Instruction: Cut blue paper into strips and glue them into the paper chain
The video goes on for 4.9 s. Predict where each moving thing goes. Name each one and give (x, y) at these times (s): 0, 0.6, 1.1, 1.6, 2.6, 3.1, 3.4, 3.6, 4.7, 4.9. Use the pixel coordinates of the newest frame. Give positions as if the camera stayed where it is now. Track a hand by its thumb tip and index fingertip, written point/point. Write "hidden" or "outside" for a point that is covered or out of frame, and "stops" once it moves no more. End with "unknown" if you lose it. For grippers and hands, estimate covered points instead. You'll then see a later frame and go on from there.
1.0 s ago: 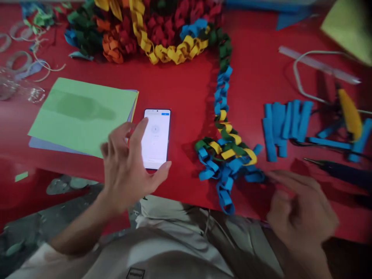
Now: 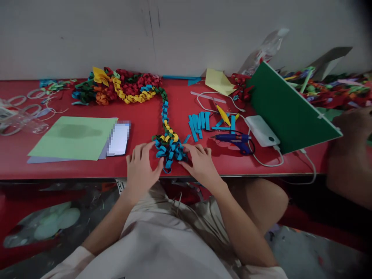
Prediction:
multicolored paper chain: (169, 145) (166, 144) (165, 119) (162, 115) (167, 118) (163, 117) (166, 117) (166, 121) (162, 124) (164, 127)
left hand: (163, 159)/(159, 144) (142, 159)/(143, 148) (169, 124)/(164, 107) (166, 119)/(166, 113) (172, 129)/(166, 117) (161, 122)/(163, 114) (159, 122)/(163, 113) unknown
right hand: (180, 160)/(181, 148) (160, 134)/(168, 135) (148, 102)/(160, 110) (151, 113)/(163, 95) (148, 97)/(155, 88) (160, 122)/(163, 108) (172, 115)/(173, 110) (175, 117)/(177, 110) (171, 131)/(178, 114) (183, 113)/(186, 100)

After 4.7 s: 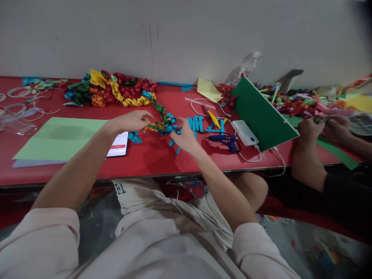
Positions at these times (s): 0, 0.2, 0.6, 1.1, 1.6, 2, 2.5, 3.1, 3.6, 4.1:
multicolored paper chain: (161, 126) (164, 128) (173, 133) (172, 139) (167, 136) (166, 134) (163, 133) stops
blue paper strip: (178, 150) (178, 150) (178, 150) (178, 150) (178, 150) (178, 150) (180, 146) (182, 137) (199, 142) (191, 137)
left hand: (151, 126)/(154, 120) (151, 136)/(153, 127) (175, 159)/(177, 142) (166, 158)/(170, 151) (150, 143)/(150, 138) (153, 133)/(154, 126) (164, 155)/(174, 156) (185, 131)/(184, 132) (200, 154)/(204, 156) (182, 141)/(183, 144)
right hand: (171, 132)/(177, 117) (183, 116)/(184, 105) (171, 99)/(167, 92) (185, 136)/(180, 132) (193, 130)/(193, 128) (199, 130)/(190, 119) (192, 145)/(188, 142) (191, 140)/(188, 140) (204, 131)/(194, 129) (199, 134)/(200, 136)

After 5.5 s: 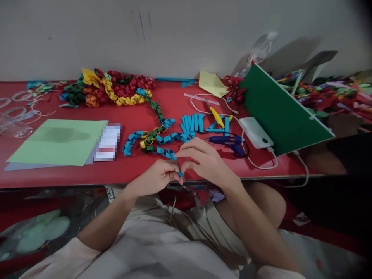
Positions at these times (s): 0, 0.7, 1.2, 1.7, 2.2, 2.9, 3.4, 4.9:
blue paper strip: (180, 174) (176, 156) (191, 146) (177, 156) (167, 163) (165, 158) (170, 155) (170, 136)
left hand: (185, 172)/(180, 182) (160, 159)/(163, 161) (169, 161)/(173, 157) (166, 159)/(164, 150) (158, 159)/(160, 151) (153, 161)/(155, 154) (158, 165)/(158, 155) (171, 138)/(168, 132)
right hand: (181, 161)/(177, 157) (179, 162)/(186, 161) (191, 152)/(188, 149) (187, 156)/(178, 152) (172, 160)/(168, 161) (167, 156)/(169, 156) (165, 156)/(167, 155) (230, 146)/(241, 132)

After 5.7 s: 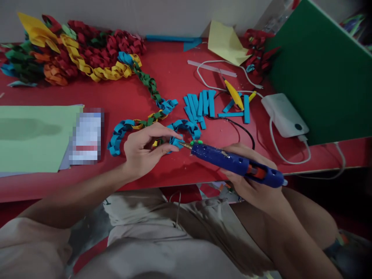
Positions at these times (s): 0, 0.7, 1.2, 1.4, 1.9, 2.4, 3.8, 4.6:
blue paper strip: (176, 142) (176, 142) (176, 143) (176, 144) (175, 141) (175, 139) (182, 131) (184, 129)
dark blue glue gun: (235, 164) (231, 166) (234, 165) (233, 165) (266, 145) (257, 133) stops
left hand: (180, 148)/(179, 139) (181, 151)/(178, 140) (181, 150)/(179, 140) (182, 150)/(179, 141) (178, 145)/(175, 136) (172, 143)/(167, 130) (178, 139)/(178, 130) (175, 136)/(178, 129)
right hand: (220, 169)/(219, 154) (219, 172)/(217, 155) (219, 173)/(218, 155) (220, 173)/(219, 155) (249, 153)/(251, 136) unknown

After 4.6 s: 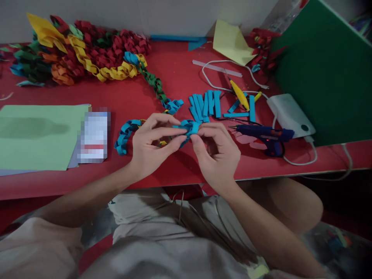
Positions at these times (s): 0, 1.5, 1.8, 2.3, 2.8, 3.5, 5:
multicolored paper chain: (160, 119) (169, 128) (169, 128) (167, 123) (160, 120) (172, 128) (172, 129)
blue paper strip: (194, 129) (184, 133) (183, 133) (185, 135) (187, 139) (184, 151) (202, 165)
blue paper strip: hidden hidden hidden hidden hidden (216, 127) (200, 121)
left hand: (184, 136)/(188, 129) (185, 139)/(181, 139) (185, 138)/(181, 139) (191, 150)/(178, 140) (190, 149)/(195, 135) (164, 129)/(173, 128) (189, 135)/(191, 133)
right hand: (194, 136)/(195, 138) (193, 140)/(189, 140) (193, 141)/(187, 140) (191, 139)/(191, 141) (188, 142)/(191, 149) (191, 159)/(188, 165) (205, 130)/(206, 128)

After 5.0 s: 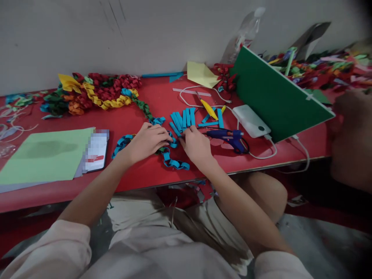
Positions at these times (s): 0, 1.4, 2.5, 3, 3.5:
multicolored paper chain: (159, 139) (149, 131) stops
blue paper strip: (176, 130) (168, 132) (179, 124) (200, 145) (200, 145)
left hand: (168, 141)/(171, 140) (166, 142)/(168, 146) (177, 144)/(178, 130) (175, 142)/(174, 131) (176, 131)/(185, 122)
right hand: (183, 138)/(185, 136) (186, 123)/(183, 128) (187, 133)/(184, 135) unknown

